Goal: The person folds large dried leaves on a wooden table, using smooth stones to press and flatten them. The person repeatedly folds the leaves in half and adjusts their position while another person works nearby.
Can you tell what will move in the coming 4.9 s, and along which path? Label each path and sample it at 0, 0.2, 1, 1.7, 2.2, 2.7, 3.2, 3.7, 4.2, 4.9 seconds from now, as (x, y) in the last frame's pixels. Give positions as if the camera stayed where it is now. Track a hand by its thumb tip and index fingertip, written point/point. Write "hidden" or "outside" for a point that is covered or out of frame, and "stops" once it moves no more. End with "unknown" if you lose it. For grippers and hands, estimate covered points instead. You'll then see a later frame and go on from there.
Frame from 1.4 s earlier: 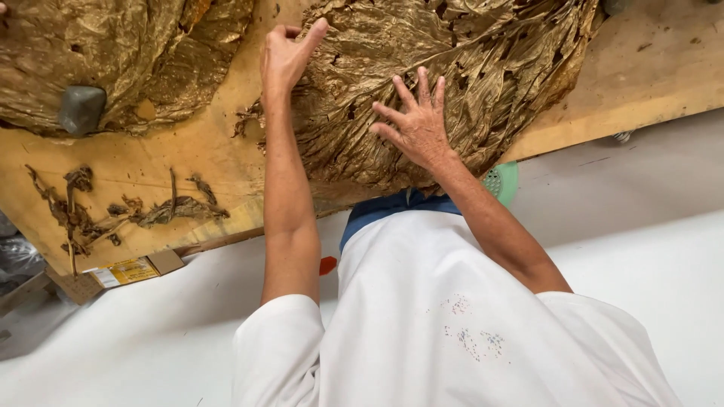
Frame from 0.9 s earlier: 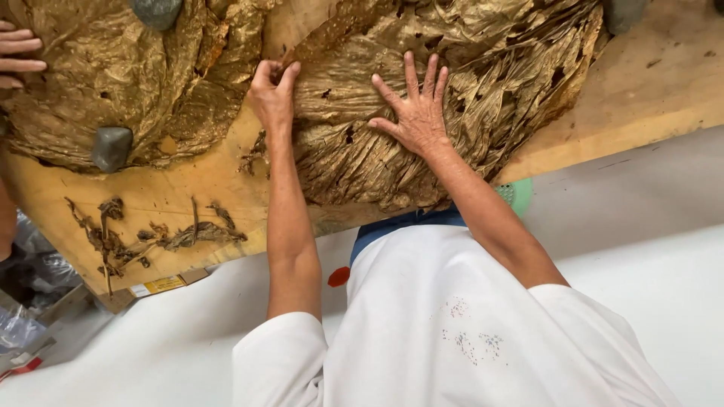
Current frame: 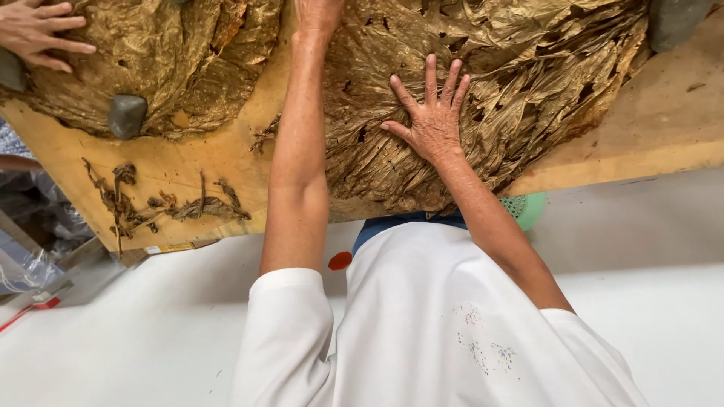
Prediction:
large golden-brown dried leaf: (469, 68) (465, 66) (431, 98) (418, 101) (412, 111) (408, 113) (421, 125) (425, 134) (428, 104) (430, 102)
dark gray oval stone: hidden hidden hidden hidden hidden hidden (290, 197) (329, 153) (235, 195) (295, 131)
right hand: (377, 126)/(391, 75) (378, 129)/(392, 77) (345, 186)/(347, 156) (274, 149)/(276, 132) (265, 139)/(269, 124) (259, 132)/(256, 122) (343, 145)/(342, 130) (325, 159)/(340, 120) (287, 209)/(278, 160) (394, 214)/(388, 210)

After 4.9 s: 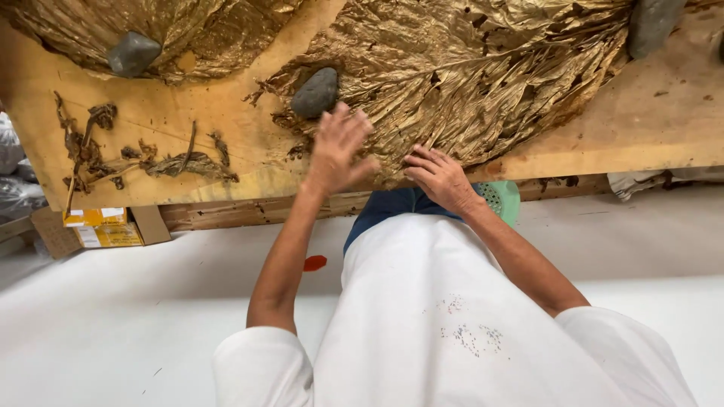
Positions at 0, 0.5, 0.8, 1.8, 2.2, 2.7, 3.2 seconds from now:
large golden-brown dried leaf: (458, 66) (466, 69) (460, 80) (460, 76) (452, 77) (448, 84) (449, 87)
left hand: (385, 162)/(375, 121) (402, 168)/(407, 158) (402, 179)/(409, 168) (427, 197)/(445, 175) (421, 213)/(433, 189) (422, 190)/(421, 145) (422, 194)/(421, 147)
right hand: (407, 176)/(402, 171) (414, 155)/(404, 140) (449, 169)/(438, 158) (454, 163)/(435, 162) (486, 160)/(479, 154) (507, 170)/(515, 168) (527, 188)/(526, 199)

